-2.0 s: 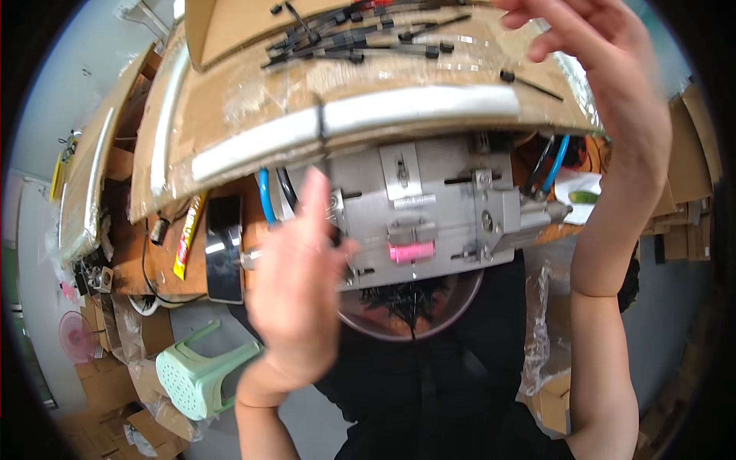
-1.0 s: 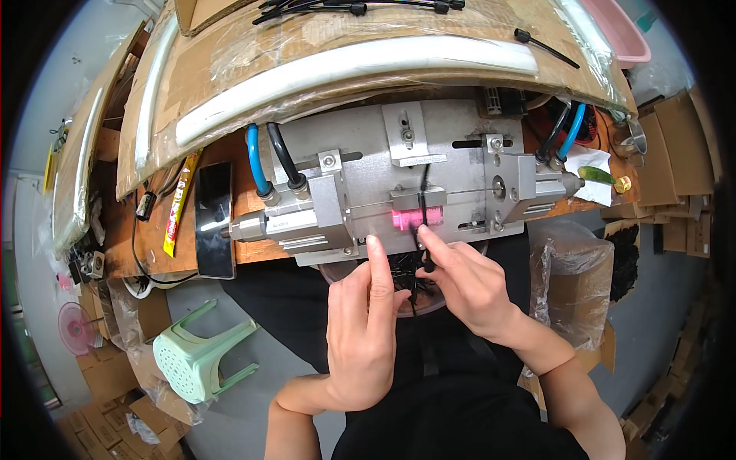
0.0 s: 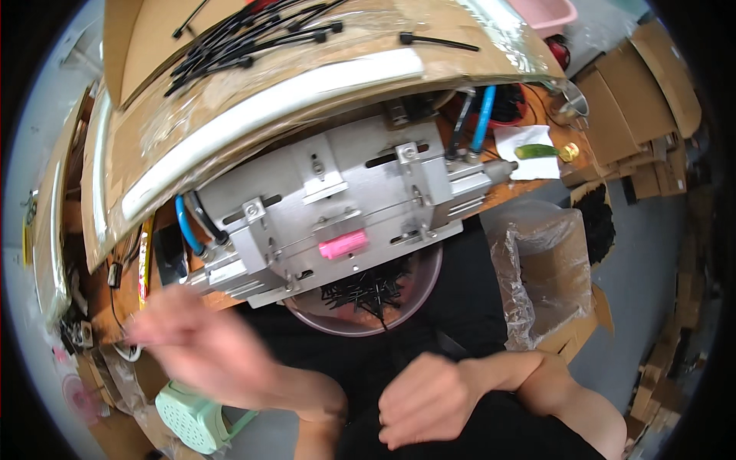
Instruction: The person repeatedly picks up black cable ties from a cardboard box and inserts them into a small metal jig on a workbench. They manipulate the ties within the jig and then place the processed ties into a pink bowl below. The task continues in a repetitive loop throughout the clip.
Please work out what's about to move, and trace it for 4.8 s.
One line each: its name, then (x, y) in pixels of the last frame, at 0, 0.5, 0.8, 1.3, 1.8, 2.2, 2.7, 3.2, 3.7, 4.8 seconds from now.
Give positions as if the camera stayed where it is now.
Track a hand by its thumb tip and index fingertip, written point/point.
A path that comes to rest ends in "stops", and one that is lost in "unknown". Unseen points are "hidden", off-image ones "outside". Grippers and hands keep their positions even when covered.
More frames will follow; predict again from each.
black cable tie: (422, 232) (493, 211) (496, 215) hidden hidden hidden hidden hidden hidden hidden
black cable tie: (438, 41) (438, 41) (438, 41) (438, 41) (438, 41) (369, 16) (362, 13) (355, 11) hidden hidden
black cable tie: hidden hidden hidden hidden (300, 35) (274, 60) (199, 51) (115, 57) (348, 210) hidden
black cable tie: hidden hidden hidden hidden hidden hidden (311, 39) outside (530, 50) (355, 230)
left hand: (133, 319)/(168, 347) (498, 285)/(477, 307) (514, 268)/(492, 278) (478, 275)/(462, 277) (260, 38)/(252, 36) (249, 58)/(247, 40) (233, 84)/(227, 74) (103, 64)/(114, 43) (369, 288)/(354, 238) (184, 114)/(192, 89)
right hand: (390, 430)/(383, 423) (486, 274)/(493, 257) (504, 261)/(505, 243) (524, 110)/(507, 96) (511, 81)/(510, 65) (376, 29)/(377, 16) (335, 22)/(346, 12) outside (588, 96)/(554, 58) (375, 282)/(355, 240)

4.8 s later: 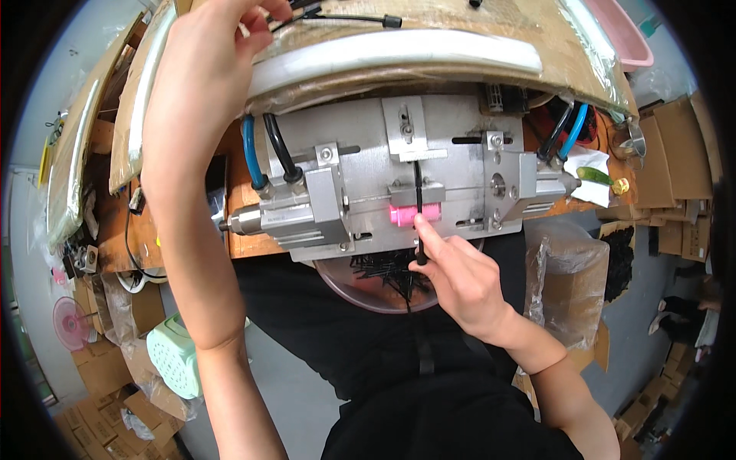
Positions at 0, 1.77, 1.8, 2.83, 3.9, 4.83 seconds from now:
black cable tie: (293, 18) (426, 263) (409, 260) (459, 215) hidden hidden
left hand: (264, 38)/(279, 15) (441, 272)/(449, 265) (429, 269)/(441, 263) (431, 240)/(397, 218) (266, 95)/(238, 67) unknown
right hand: (423, 263)/(421, 214) (466, 294)/(473, 277) (469, 288)/(477, 268) (444, 201)/(427, 173) unknown

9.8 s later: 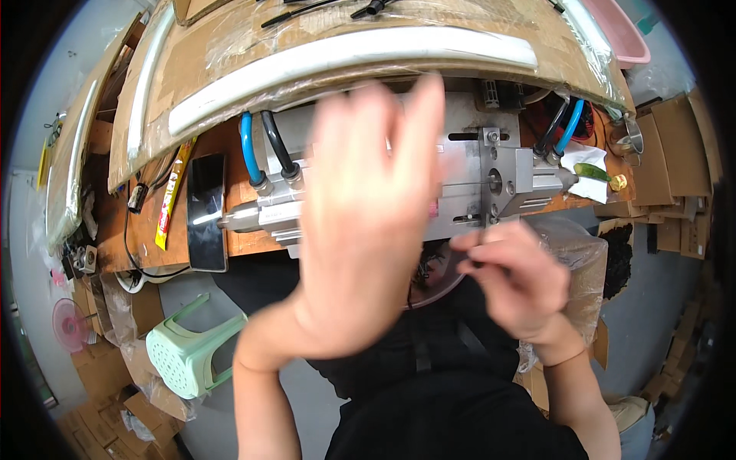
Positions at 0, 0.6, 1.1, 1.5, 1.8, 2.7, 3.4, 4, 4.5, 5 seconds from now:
black cable tie: (481, 190) (421, 200) hidden hidden hidden hidden hidden hidden hidden hidden
black cable tie: hidden (362, 47) (419, 179) (427, 218) hidden hidden hidden hidden hidden hidden
black cable tie: hidden (399, 2) (399, 2) outside outside (412, 180) hidden hidden hidden hidden
black cable tie: hidden (427, 2) (427, 2) (427, 2) (426, 4) hidden (417, 199) hidden hidden hidden
black cable tie: hidden (319, 1) (319, 1) (319, 1) (319, 1) (319, 1) (276, 38) (414, 179) (423, 212) hidden
black cable tie: hidden hidden hidden hidden outside outside outside (420, 109) (432, 201) (418, 200)
left hand: (435, 168)/(430, 90) (383, 165)/(391, 102) (409, 262)/(424, 202) (399, 37)/(409, 7) (361, 51)/(369, 20) (392, 256)/(414, 192) (328, 83)/(308, 66) (406, 262)/(416, 204) (404, 289)/(404, 228) (399, 285)/(392, 221)
right hand: (468, 258)/(478, 231) (432, 266)/(430, 213) (492, 239)/(513, 183) (504, 10)/outside outside (505, 223)/(516, 191) (447, 154)/(424, 108) outside (434, 262)/(440, 218) (424, 273)/(437, 205)

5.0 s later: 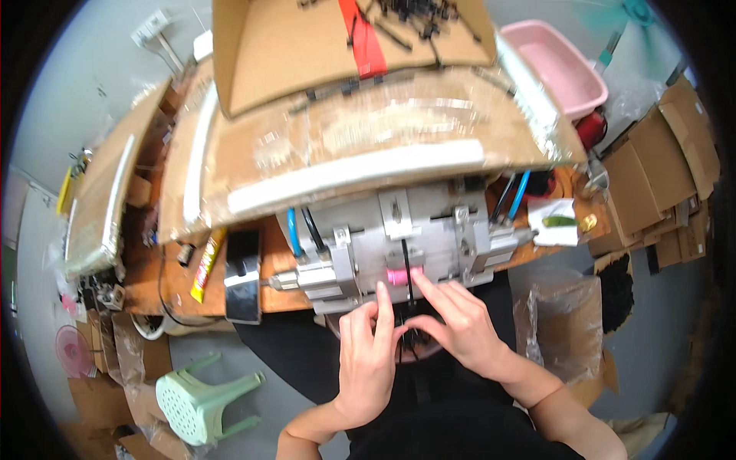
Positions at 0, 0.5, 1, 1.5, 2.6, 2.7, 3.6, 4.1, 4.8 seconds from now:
pile of black cable ties: (414, 11) (414, 11) (414, 11) (415, 4) (368, 60) (373, 64) (344, 41) stops
left hand: (397, 329)/(388, 281) (386, 294)/(392, 243) (292, 28)/(284, 19) outside (327, 3)/(328, 6) (320, 8)/(323, 10) (434, 346)/(436, 334) (427, 340)/(414, 343) (233, 165)/(230, 154)
right hand: (415, 319)/(419, 269) (492, 183)/(496, 139) outside outside (351, 1)/(366, 6) (348, 0)/(360, 12) (459, 67)/(461, 63) (424, 100)/(424, 98) (463, 63)/(466, 58)

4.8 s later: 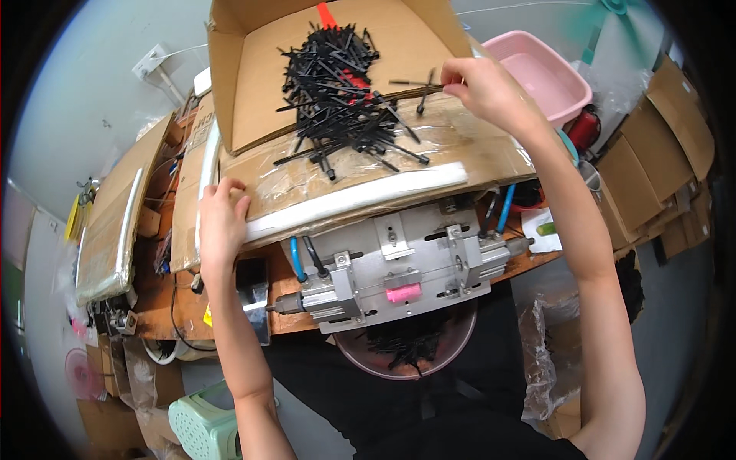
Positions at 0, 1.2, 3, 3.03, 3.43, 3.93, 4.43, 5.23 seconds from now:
black cable tie: (416, 83) (486, 114) hidden hidden hidden hidden hidden hidden
black cable tie: hidden hidden (390, 138) (390, 138) (390, 138) (431, 119) (469, 128) (443, 128)
left hand: (241, 198)/(237, 187) (380, 325)/(368, 281) (367, 126)/(357, 113) (360, 129)/(353, 118) (336, 136)/(335, 124) (374, 116)/(379, 101) (384, 105)/(396, 88) (331, 144)/(361, 122)
right hand: (447, 86)/(449, 81) (505, 115)/(484, 106) (414, 107)/(419, 103) (420, 106)/(425, 101) (406, 109)/(387, 103) (453, 92)/(443, 87) (483, 104)/(480, 99) (467, 107)/(464, 102)

